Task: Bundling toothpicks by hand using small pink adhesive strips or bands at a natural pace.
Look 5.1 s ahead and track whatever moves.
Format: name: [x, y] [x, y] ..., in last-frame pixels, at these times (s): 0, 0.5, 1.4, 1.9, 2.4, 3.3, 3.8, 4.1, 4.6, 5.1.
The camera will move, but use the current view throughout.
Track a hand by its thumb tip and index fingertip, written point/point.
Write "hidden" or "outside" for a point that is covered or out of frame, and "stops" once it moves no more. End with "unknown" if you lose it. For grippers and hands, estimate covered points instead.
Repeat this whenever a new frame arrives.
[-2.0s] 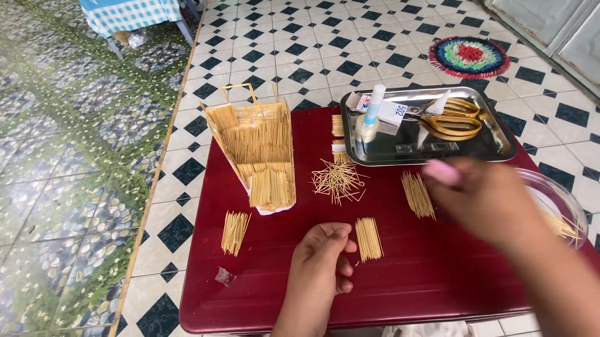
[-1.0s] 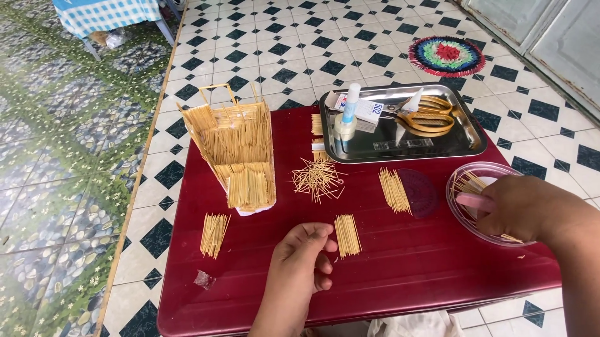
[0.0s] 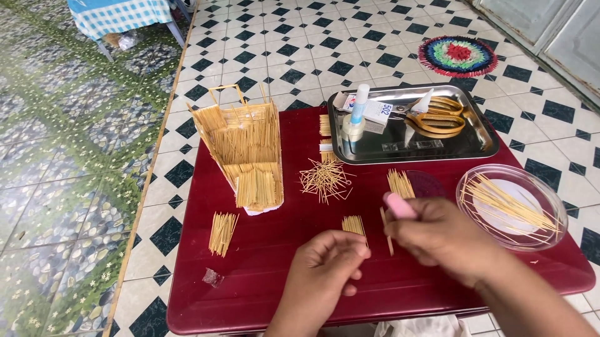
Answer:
small pink strip: [399, 206] [390, 210] [378, 221] [358, 232] [365, 219] [381, 226] [384, 222] [367, 233] [361, 244] [381, 235]
single wooden toothpick: [386, 231] [360, 239] [352, 244] [356, 245] [355, 246] [344, 237] [359, 246] [354, 243] stops
left hand: [361, 252]/[368, 248] [363, 254]/[366, 251] [354, 246]/[360, 249] [358, 257]/[358, 254] [362, 259]/[355, 258] [348, 242]/[352, 245] [357, 257]/[360, 259] [355, 253]/[357, 252] [357, 257]/[359, 260] [353, 250]/[359, 248]
right hand: [394, 232]/[385, 232] [377, 229]/[367, 230] [388, 223]/[376, 234] [373, 238]/[371, 247] [379, 224]/[377, 238] [373, 252]/[365, 246] [370, 240]/[364, 236] [374, 233]/[368, 256] [369, 246]/[370, 265] [364, 289]/[351, 219]

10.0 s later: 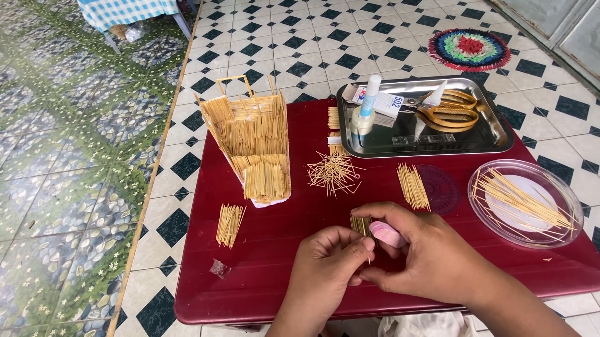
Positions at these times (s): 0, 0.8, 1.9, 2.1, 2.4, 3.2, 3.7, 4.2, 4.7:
small pink strip: [386, 234] [386, 234] [386, 235] [386, 235] [385, 236] [461, 185] [427, 192] [513, 174] [515, 199]
single wooden toothpick: [367, 242] [368, 243] [367, 244] [367, 244] [367, 244] [427, 181] hidden hidden hidden
left hand: [368, 244]/[368, 252] [368, 245]/[368, 252] [370, 245]/[367, 252] [371, 245]/[368, 253] [365, 244]/[371, 249] [356, 231]/[364, 237] [351, 231]/[362, 236] stops
right hand: [368, 284]/[356, 216] [371, 277]/[358, 217] [370, 278]/[357, 216] [370, 277]/[357, 216] [369, 280]/[356, 217] [440, 186]/[450, 186] [423, 192]/[439, 195] [510, 187]/[529, 199] [511, 220]/[530, 232]

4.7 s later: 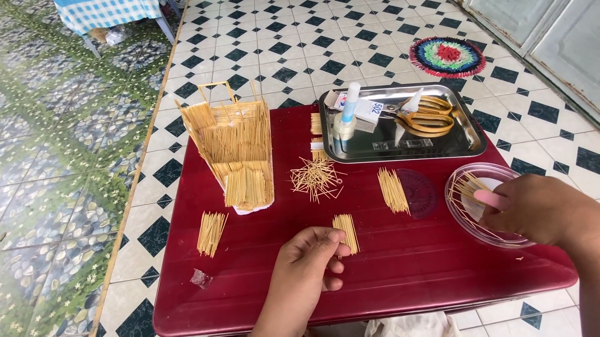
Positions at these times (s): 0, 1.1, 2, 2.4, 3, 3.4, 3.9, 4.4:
small pink strip: [490, 199] [461, 190] [355, 242] [356, 214] [352, 229] [361, 223] [360, 232] [357, 236]
left hand: [334, 235]/[345, 239] [340, 238]/[350, 240] [356, 257]/[352, 259] [350, 256]/[353, 254] [345, 255]/[355, 254] [342, 250]/[347, 254] [343, 250]/[348, 249] [352, 255]/[353, 257]
right hand: [487, 219]/[505, 231] [459, 213]/[470, 217] [365, 245]/[364, 260] [366, 223]/[362, 234] [359, 235]/[362, 252] [375, 226]/[358, 231] [373, 232]/[362, 249] [370, 240]/[360, 251]

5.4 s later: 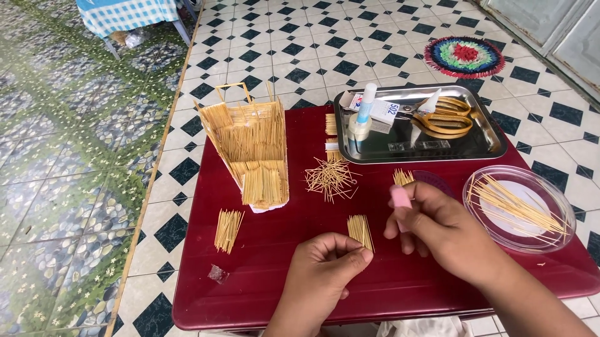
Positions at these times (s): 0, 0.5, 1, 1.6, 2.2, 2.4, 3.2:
small pink strip: [401, 204] [396, 237] [394, 240] [391, 242] stops
right hand: [404, 209]/[391, 212] [375, 281]/[362, 215] [374, 283]/[360, 222] stops

